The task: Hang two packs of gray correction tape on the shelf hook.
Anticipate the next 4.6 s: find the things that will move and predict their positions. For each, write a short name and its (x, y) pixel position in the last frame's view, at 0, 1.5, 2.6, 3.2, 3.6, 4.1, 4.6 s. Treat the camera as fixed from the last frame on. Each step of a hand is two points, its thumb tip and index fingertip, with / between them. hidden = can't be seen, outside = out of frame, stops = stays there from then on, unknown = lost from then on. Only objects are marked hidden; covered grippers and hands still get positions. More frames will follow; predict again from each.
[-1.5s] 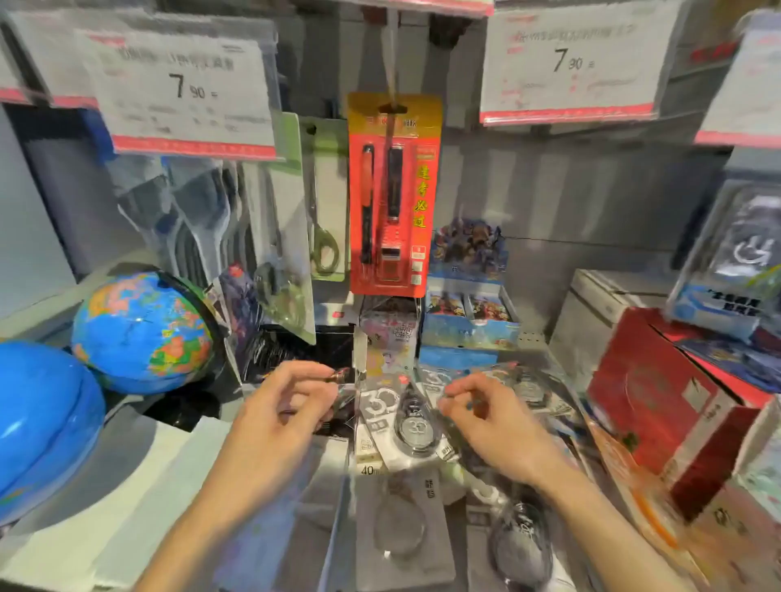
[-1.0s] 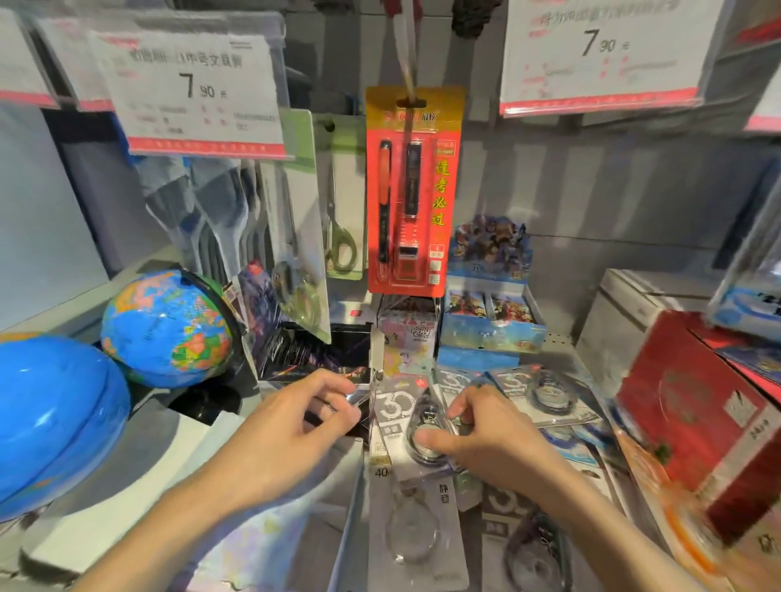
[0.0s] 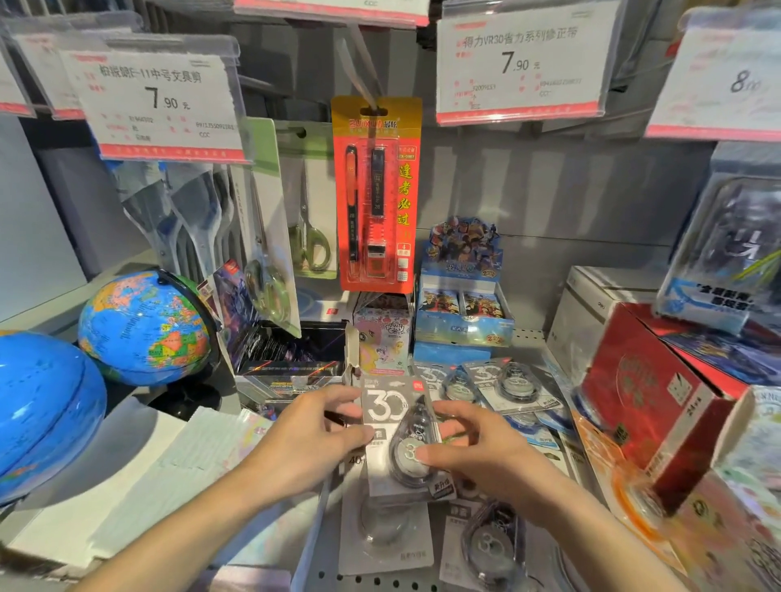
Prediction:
gray correction tape pack: (403, 439) (417, 376) (477, 320) outside outside outside outside
gray correction tape pack: (511, 385) (496, 383) (579, 330) outside outside outside outside
left hand: (369, 431)/(364, 392) (417, 390)/(400, 361) (474, 359)/(457, 308) outside outside outside outside
right hand: (416, 458)/(425, 410) (497, 387)/(524, 354) (596, 353)/(613, 317) outside outside outside outside

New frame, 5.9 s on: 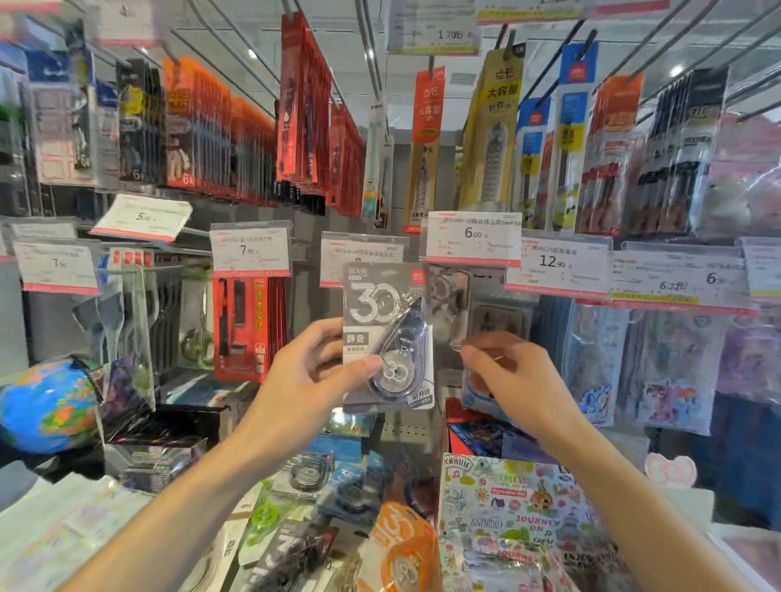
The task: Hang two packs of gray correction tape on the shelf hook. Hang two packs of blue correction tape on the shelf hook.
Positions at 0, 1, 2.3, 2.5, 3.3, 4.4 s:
gray correction tape pack: (387, 337) (474, 359) (446, 325) (440, 320) (434, 312) (428, 311)
left hand: (375, 363)/(369, 324) (423, 244)/(426, 246) (411, 344)/(402, 308) (421, 324)/(397, 281) (413, 327)/(408, 300) (207, 452)/(207, 440)
right hand: (468, 345)/(461, 344) (508, 385)/(505, 355) (467, 342)/(486, 297) (460, 336)/(479, 297) (470, 346)/(480, 320) (359, 463)/(355, 455)

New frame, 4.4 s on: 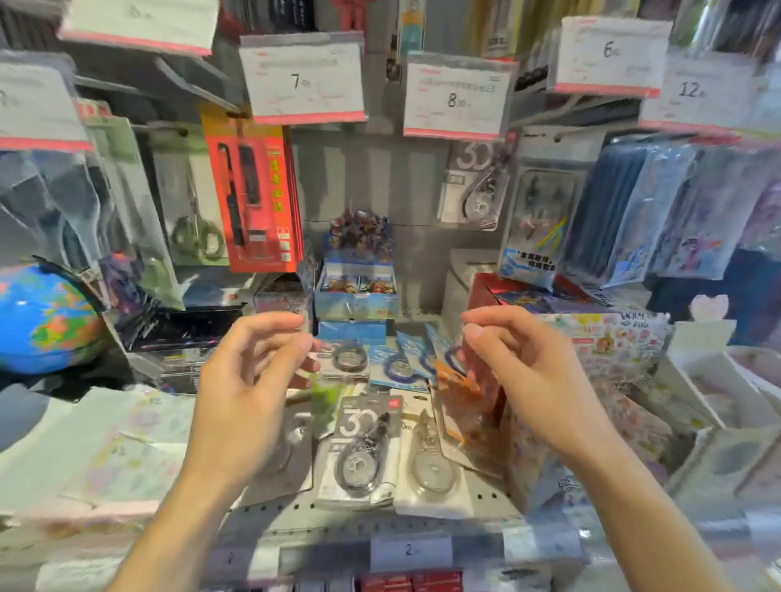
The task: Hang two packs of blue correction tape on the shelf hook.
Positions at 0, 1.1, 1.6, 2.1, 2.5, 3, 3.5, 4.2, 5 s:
gray correction tape pack: (343, 358) (334, 357) (337, 339) (299, 336) (306, 338) (299, 376) (297, 391) (298, 305) (520, 208)
gray correction tape pack: (360, 449) (360, 449) (360, 449) (360, 449) (360, 449) (357, 455) (357, 453) (382, 329) (758, 228)
left hand: (304, 337)/(301, 326) (257, 351)/(261, 342) (261, 359)/(266, 355) (280, 340)/(288, 332) (292, 346)/(292, 325) (287, 389)/(283, 359) (283, 403)/(284, 373) (278, 319)/(283, 284) (514, 222)/(503, 180)
right hand: (469, 329)/(460, 322) (329, 353)/(344, 354) (333, 348)/(354, 334) (311, 341)/(326, 316) (332, 348)/(341, 322) (363, 416)/(406, 437) (341, 443)/(392, 424) (404, 329)/(421, 307) (675, 246)/(678, 202)

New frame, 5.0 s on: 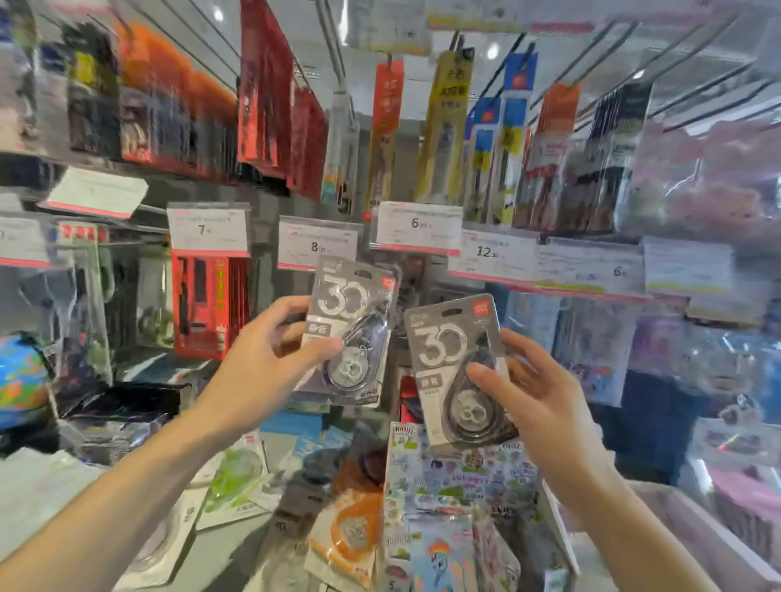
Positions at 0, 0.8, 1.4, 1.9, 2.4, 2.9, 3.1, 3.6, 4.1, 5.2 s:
gray correction tape pack: (349, 331) (329, 279) (322, 290) (321, 286) (362, 325) (403, 343) (424, 337) (409, 309) (400, 315) (395, 300)
gray correction tape pack: (460, 371) (427, 319) (409, 315) (388, 300) (408, 279) (408, 279) (408, 279) hidden hidden hidden
left hand: (338, 343)/(332, 309) (320, 294)/(315, 250) (315, 300)/(306, 265) (312, 300)/(301, 270) (348, 335)/(341, 307) (366, 324)/(361, 306) (373, 262)/(373, 253) (371, 248)/(372, 232) (364, 277)/(367, 266) (371, 308)/(367, 277)
right hand: (473, 375)/(484, 337) (425, 316)/(451, 279) (417, 302)/(439, 279) (401, 290)/(420, 284) (412, 329)/(410, 319) (424, 360)/(438, 334) (448, 357)/(458, 327) (432, 331)/(447, 304) (420, 327)/(449, 287) (408, 317)/(426, 294)

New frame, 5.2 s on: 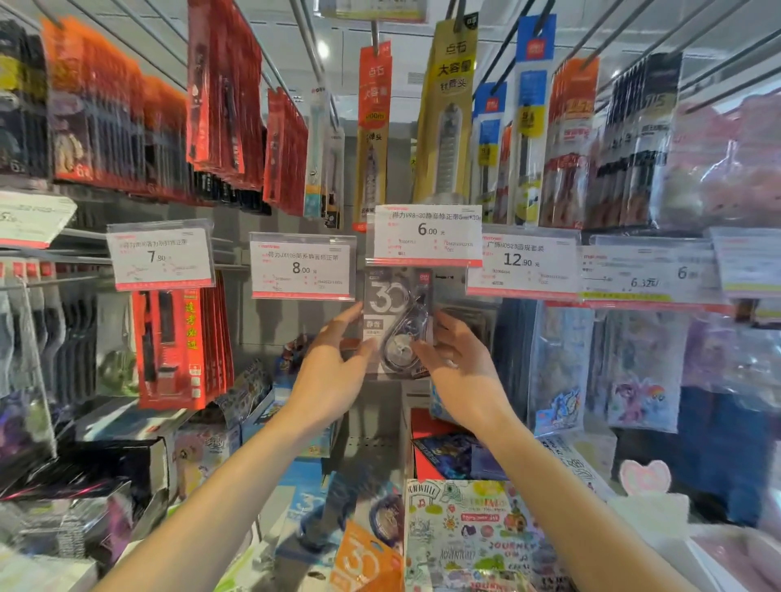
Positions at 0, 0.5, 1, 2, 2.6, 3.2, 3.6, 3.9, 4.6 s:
blue correction tape pack: hidden (321, 519) (321, 519) (321, 519) (321, 527) (317, 520) (303, 512) (252, 515) (192, 478)
blue correction tape pack: hidden (363, 506) (363, 506) (363, 506) (359, 510) (346, 506) (338, 499) (299, 499) (310, 474)
left hand: (371, 334)/(363, 297) (345, 399)/(345, 386) (292, 526)/(290, 510) (164, 499)/(166, 488) (304, 513)/(303, 492) (283, 514)/(289, 477) (270, 507)/(278, 464) (214, 518)/(240, 481) (164, 473)/(168, 447)
right hand: (415, 342)/(433, 312) (500, 399)/(494, 397) (495, 537)/(486, 535) (305, 502)/(304, 499) (339, 528)/(358, 516) (347, 500)/(352, 486) (330, 496)/(347, 477) (294, 517)/(292, 503) (262, 524)/(312, 473)

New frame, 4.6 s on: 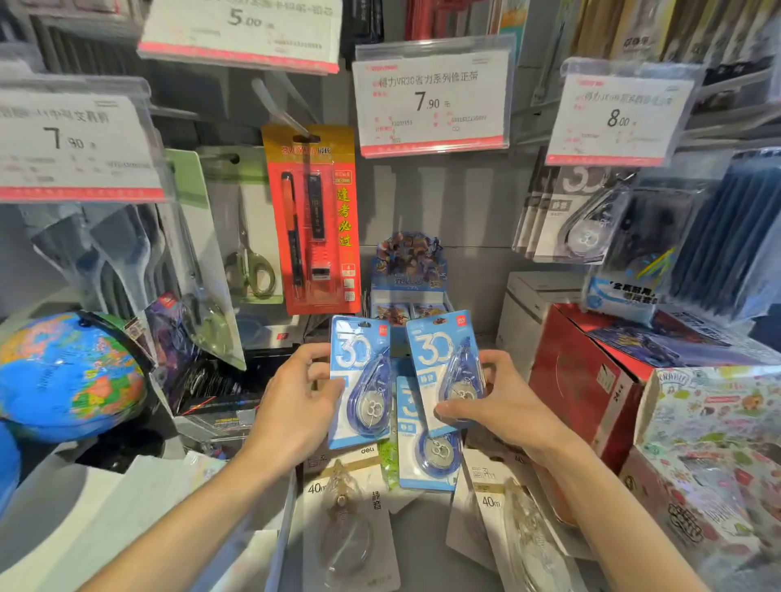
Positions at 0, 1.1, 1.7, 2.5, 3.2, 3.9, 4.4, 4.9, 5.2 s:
blue correction tape pack: (360, 381) (540, 311) (684, 220) (725, 119) (635, 175) (599, 229) (634, 261) (690, 258) (718, 250)
blue correction tape pack: (448, 371) (691, 302) outside (770, 229) (700, 220) (604, 209) (706, 141) stops
left hand: (338, 378)/(345, 353) (519, 314)/(542, 285) (694, 215)/(771, 163) (737, 88)/outside (623, 157)/(709, 88) (597, 216)/(601, 187) (638, 247)/(637, 225) (708, 194)/(713, 182) outside
right hand: (441, 417)/(469, 369) (736, 331)/(728, 298) outside outside (743, 244)/outside (635, 217)/(646, 183) (739, 252)/(703, 241) outside/(762, 229) outside

